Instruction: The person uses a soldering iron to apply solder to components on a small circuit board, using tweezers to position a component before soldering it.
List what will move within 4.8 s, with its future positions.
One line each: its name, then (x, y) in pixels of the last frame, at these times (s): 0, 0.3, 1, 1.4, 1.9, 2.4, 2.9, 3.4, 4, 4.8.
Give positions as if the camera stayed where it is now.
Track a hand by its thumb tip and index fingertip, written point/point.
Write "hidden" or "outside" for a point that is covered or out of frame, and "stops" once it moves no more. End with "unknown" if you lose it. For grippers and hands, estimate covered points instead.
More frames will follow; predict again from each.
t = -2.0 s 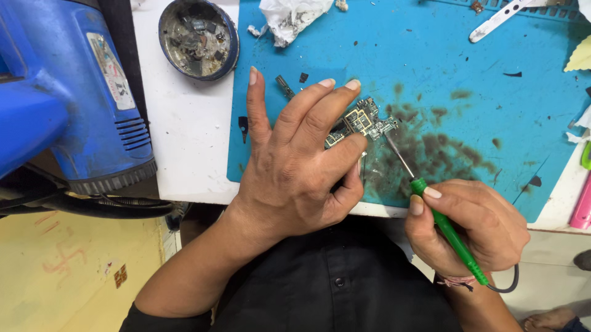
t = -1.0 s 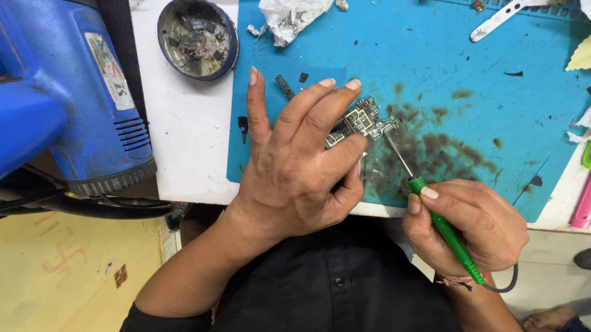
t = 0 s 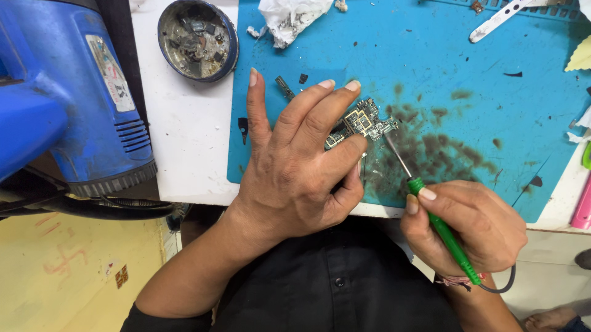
green soldering iron: (431, 211) (440, 207) (431, 208) (433, 206) (434, 206) (439, 203) (473, 203) (481, 219) (581, 67) outside
flux syringe: hidden hidden hidden hidden hidden hidden outside outside outside (469, 22)
left hand: (352, 160)/(351, 152) (351, 158)/(351, 153) (351, 161)/(355, 150) (351, 161)/(355, 150) (351, 161)/(355, 150) (351, 160)/(355, 149) (364, 159)/(368, 131) (350, 17)/outside (339, 18)/outside (422, 49)/outside
right hand: (414, 189)/(430, 191) (424, 192)/(440, 188) (412, 188)/(428, 188) (413, 188)/(429, 189) (416, 186)/(430, 187) (422, 188)/(438, 188) (463, 208)/(487, 190) (461, 213)/(479, 195) outside (579, 61)/outside

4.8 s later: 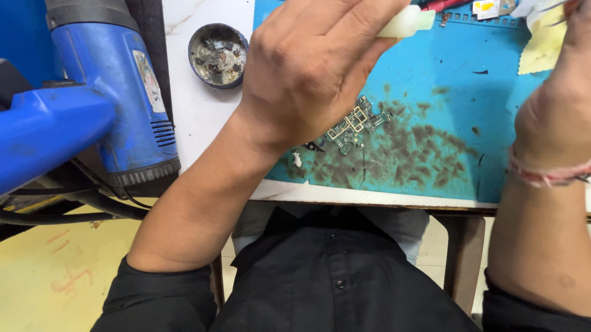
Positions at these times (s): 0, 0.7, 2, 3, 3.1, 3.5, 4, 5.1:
green soldering iron: (514, 59) (528, 58) (515, 65) (445, 120) (441, 122) (488, 148) (452, 172) (418, 198)
metal tweezers: (558, 11) (530, 75) (519, 80) (441, 135) (436, 132) (444, 66) (356, 87) (347, 127)
flux syringe: (392, 24) (390, 29) (397, 44) (320, 49) stops
left hand: (370, 49)/outside (358, 46)/(393, 1) (348, 48)/(397, 15) (393, 118)/(402, 100) (392, 122)/(395, 104) (378, 97)/(402, 76) (372, 107)/(370, 99) (360, 132)/(357, 130)
right hand: (503, 58)/(527, 18) (478, 85)/(508, 57) (480, 76)/(498, 70) (394, 122)/(420, 97) (387, 127)/(419, 96) (508, 184)/(479, 124) (454, 178)/(460, 154) (404, 183)/(419, 182)

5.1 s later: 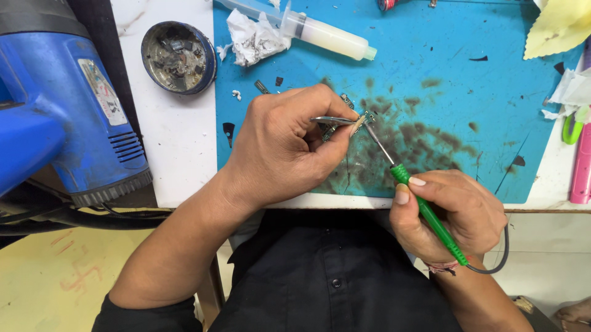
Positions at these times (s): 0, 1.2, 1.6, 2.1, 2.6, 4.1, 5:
green soldering iron: (416, 196) (414, 195) (416, 193) (427, 188) (418, 197) stops
right hand: (401, 179)/(419, 179) (400, 179)/(416, 179) (402, 177)/(416, 177) (415, 179)/(433, 172) (403, 175)/(417, 177) (408, 174)/(420, 175) (407, 173)/(420, 173)

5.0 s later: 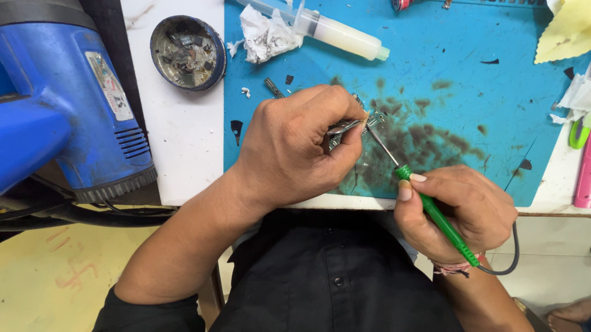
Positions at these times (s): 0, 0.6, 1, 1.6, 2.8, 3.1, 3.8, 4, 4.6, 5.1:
green soldering iron: (422, 197) (425, 196) (428, 196) (429, 196) (431, 197) (430, 198) (442, 191) (439, 185) (454, 190) (429, 196)
metal tweezers: (346, 126) (347, 127) (347, 127) (347, 128) (348, 129) (346, 129) (338, 107) (362, 79) (368, 71) (368, 86)
left hand: (360, 124)/(350, 123) (360, 125)/(352, 121) (362, 123)/(352, 121) (363, 123)/(353, 122) (361, 125)/(352, 123) (361, 125)/(351, 124) (352, 129)/(351, 121) (356, 102)/(363, 94) (369, 107)/(374, 97) (364, 107)/(369, 99)
right hand: (413, 174)/(426, 175) (413, 174)/(426, 175) (413, 173)/(427, 174) (416, 173)/(428, 175) (419, 173)/(432, 175) (416, 174)/(428, 177) (434, 178)/(445, 171) (425, 174)/(445, 169) (433, 171)/(454, 167) (410, 170)/(429, 168)

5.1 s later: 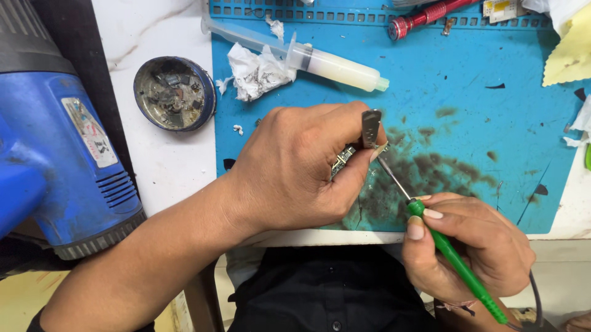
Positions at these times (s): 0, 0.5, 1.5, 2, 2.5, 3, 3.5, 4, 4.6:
metal tweezers: (370, 132) (369, 128) (360, 129) stops

